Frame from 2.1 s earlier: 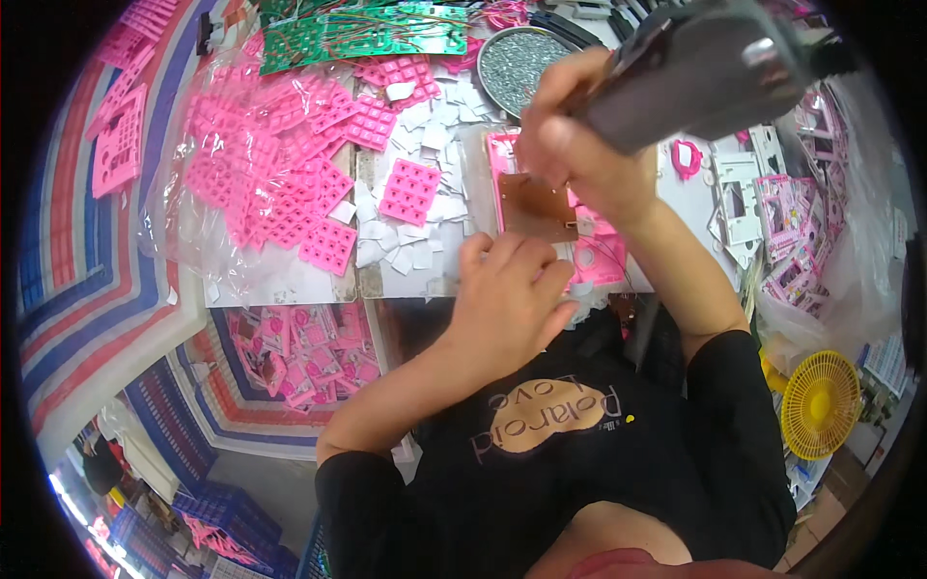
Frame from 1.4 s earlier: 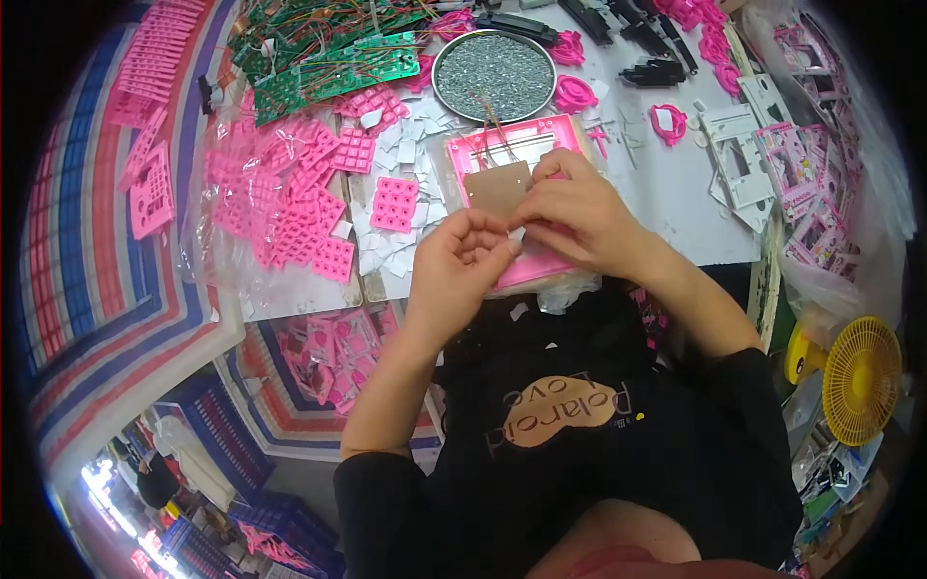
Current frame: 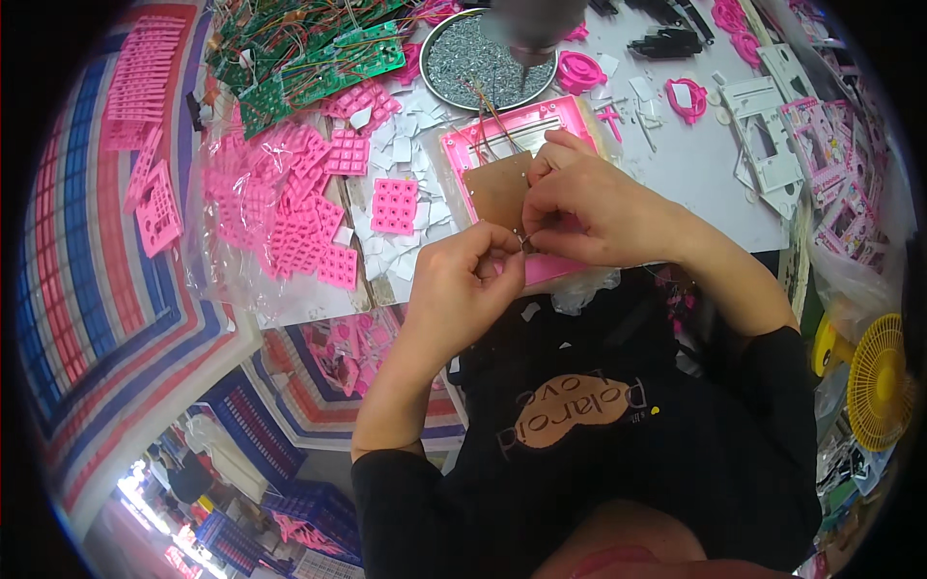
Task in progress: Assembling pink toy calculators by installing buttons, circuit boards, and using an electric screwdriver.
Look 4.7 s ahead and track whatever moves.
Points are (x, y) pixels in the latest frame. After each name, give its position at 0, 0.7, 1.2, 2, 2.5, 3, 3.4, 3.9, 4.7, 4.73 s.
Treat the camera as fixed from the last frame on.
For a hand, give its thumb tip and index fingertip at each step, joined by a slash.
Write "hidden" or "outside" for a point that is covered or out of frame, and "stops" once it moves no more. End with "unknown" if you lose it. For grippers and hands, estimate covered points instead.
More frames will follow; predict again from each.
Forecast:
small brown wired board: (523, 243) (542, 244) (543, 244) (519, 258) (517, 256) (513, 256) hidden hidden hidden hidden
left hand: (513, 256)/(510, 249) (529, 248)/(529, 247) (533, 254)/(531, 252) (509, 241)/(508, 226) (513, 253)/(516, 239) (466, 268)/(458, 256) (449, 250)/(439, 252) (484, 245)/(485, 235) (591, 230)/(595, 216) (592, 228)/(597, 213)
right hand: (545, 240)/(545, 229) (549, 261)/(542, 239) (553, 245)/(547, 232) (550, 270)/(531, 252) (548, 270)/(533, 249) (552, 271)/(533, 252) (539, 281)/(508, 249) (539, 278)/(525, 252) (612, 275)/(612, 261) (613, 276)/(612, 264)

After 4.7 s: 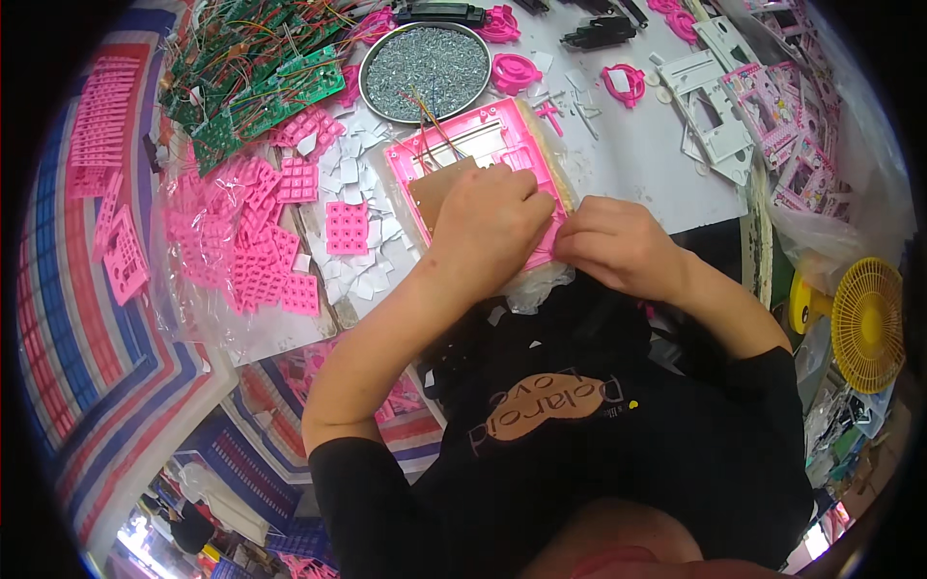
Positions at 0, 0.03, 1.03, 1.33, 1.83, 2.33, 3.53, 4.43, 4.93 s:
left hand: (542, 223)/(545, 209) (543, 221)/(545, 206) (528, 291)/(553, 252) (534, 289)/(556, 254) (432, 134)/(420, 124) (386, 181)/(377, 170) (454, 162)/(450, 157) (490, 181)/(488, 171) (476, 150)/(465, 146)
right hand: (569, 264)/(567, 250) (570, 265)/(568, 253) (591, 263)/(575, 245) (472, 142)/(486, 132) (471, 210)/(448, 190) (482, 219)/(446, 194) (511, 189)/(508, 180) (529, 188)/(528, 181) (508, 166)/(508, 154)

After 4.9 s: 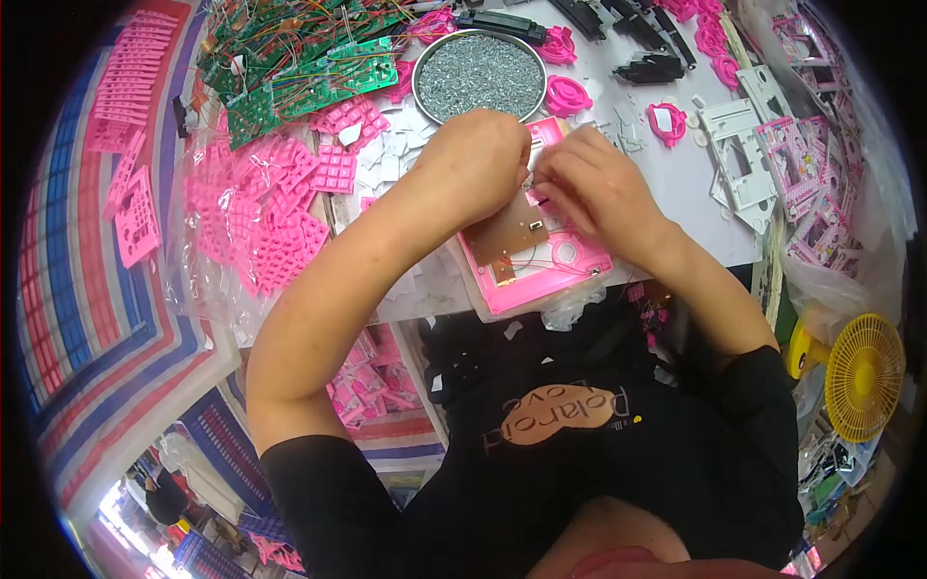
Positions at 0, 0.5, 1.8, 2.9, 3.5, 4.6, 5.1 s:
black plastic latch mechanism: (501, 25) (501, 25) (501, 25) (501, 25) (501, 25) (493, 231) (512, 209)
left hand: (517, 169)/(507, 163) (512, 167)/(504, 161) (469, 174)/(460, 167) (485, 194)/(480, 193) (462, 199)/(458, 194) (451, 189)/(446, 180) (470, 204)/(469, 192)
right hand: (549, 190)/(551, 178) (540, 184)/(541, 170) (476, 166)/(480, 151) (513, 203)/(491, 172) (569, 213)/(554, 191) (520, 241)/(482, 198) (545, 231)/(521, 185)

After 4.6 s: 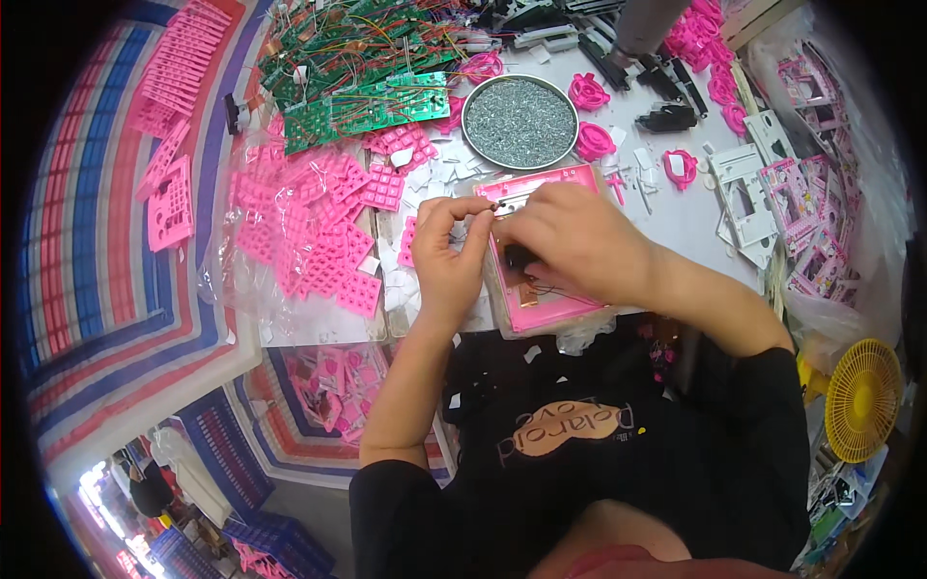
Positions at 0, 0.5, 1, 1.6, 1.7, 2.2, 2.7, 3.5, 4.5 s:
grey electric screwdriver: (649, 22) (649, 22) (649, 22) (649, 22) (649, 22) (694, 55) (756, 115) (736, 193) (694, 232)
black plastic latch mechanism: (521, 259) (539, 241) (536, 254) (525, 259) (530, 258) (537, 249) (537, 249) (538, 253) (532, 259)
left hand: (489, 218)/(485, 209) (505, 232)/(505, 222) (507, 256)/(515, 240) (514, 233)/(505, 225) (510, 214)/(501, 207) (513, 138)/(504, 134) (550, 231)/(542, 223) (533, 281)/(513, 245) (538, 274)/(520, 240)
right hand: (547, 268)/(518, 227) (569, 261)/(551, 219) (563, 259)/(540, 239) (566, 278)/(539, 239) (582, 255)/(556, 210) outside (684, 134)/(649, 71) (574, 236)/(586, 165) (509, 253)/(519, 220)

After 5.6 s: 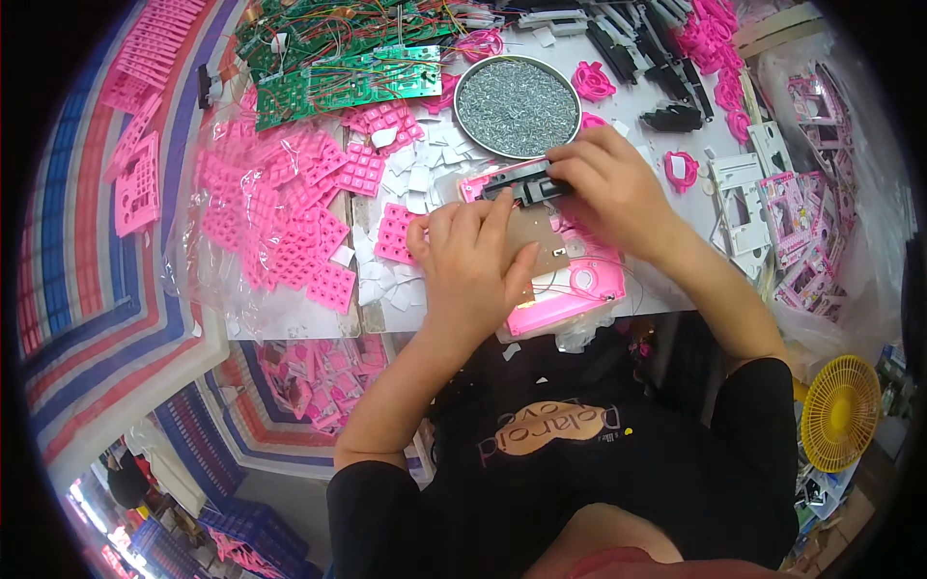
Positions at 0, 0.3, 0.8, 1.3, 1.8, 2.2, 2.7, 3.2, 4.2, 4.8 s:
grey electric screwdriver: hidden hidden (636, 70) (780, 131) (784, 158) (659, 104) outside stops
pink toy housing with circuit board: (547, 253) (547, 253) (547, 253) (547, 253) (547, 253) (547, 253) (392, 340) hidden hidden hidden
black plastic latch mechanism: (527, 185) (530, 185) (530, 186) (530, 186) (571, 176) (563, 182) (346, 307) hidden hidden hidden
round pink plastic knob: hidden hidden hidden hidden hidden hidden hidden (738, 108) (554, 258) (562, 241)
pink frame with keypad holes: (138, 187) (138, 187) (138, 187) (138, 187) (138, 187) (138, 187) (138, 187) (138, 187) (138, 187) (152, 166)
left hand: (531, 253)/(509, 195) (512, 136)/(495, 133) (531, 101)/(525, 91) (545, 225)/(550, 218) (553, 205)/(544, 176) (539, 206)/(533, 177) (337, 331)/(320, 297) (486, 300)/(482, 256) (486, 272)/(496, 197) (155, 190)/(114, 214)
right hand: (567, 197)/(558, 171) (563, 199)/(552, 170) (667, 85)/(598, 31) (695, 155)/(654, 69) (662, 167)/(646, 99) (557, 131)/(571, 117) (707, 81)/(710, 68) (704, 114)/(711, 78) (587, 229)/(587, 211) (585, 236)/(588, 220)

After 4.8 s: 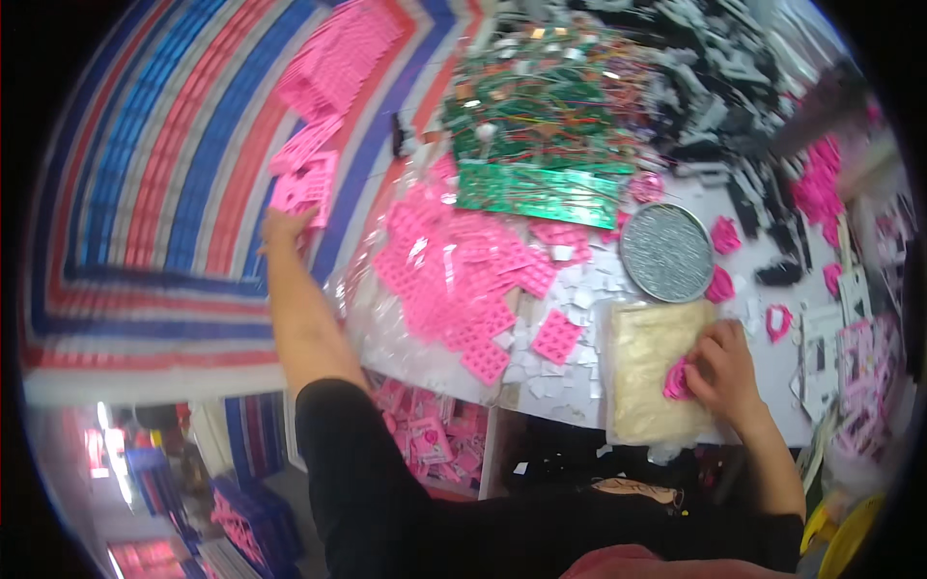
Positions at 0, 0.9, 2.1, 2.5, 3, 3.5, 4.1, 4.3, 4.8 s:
round pink plastic knob: (678, 379) (712, 400) (712, 400) (712, 400) (712, 400) hidden hidden hidden hidden
pink frame with keypad holes: (304, 191) (603, 312) (668, 356) (673, 299) (667, 307) (653, 318) (641, 328) (637, 333) (625, 346)
Hello Kitty printed faceplate: hidden (842, 300) (673, 348) (649, 330) (618, 314) (645, 352) (638, 359) (635, 364) (624, 376)
left hand: (303, 214)/(254, 216) (569, 293)/(561, 270) (582, 291)/(570, 258) (657, 380)/(567, 308) (630, 366)/(542, 284) (643, 386)/(576, 297) (643, 386)/(577, 301) (640, 393)/(574, 313) (619, 394)/(565, 320)
right hand: (689, 369)/(694, 356) (833, 322)/(837, 306) (715, 367)/(710, 288) (676, 379)/(694, 317) (690, 368)/(675, 329) (681, 393)/(677, 333) (663, 405)/(658, 343) (656, 412)/(656, 350) (650, 414)/(642, 359)

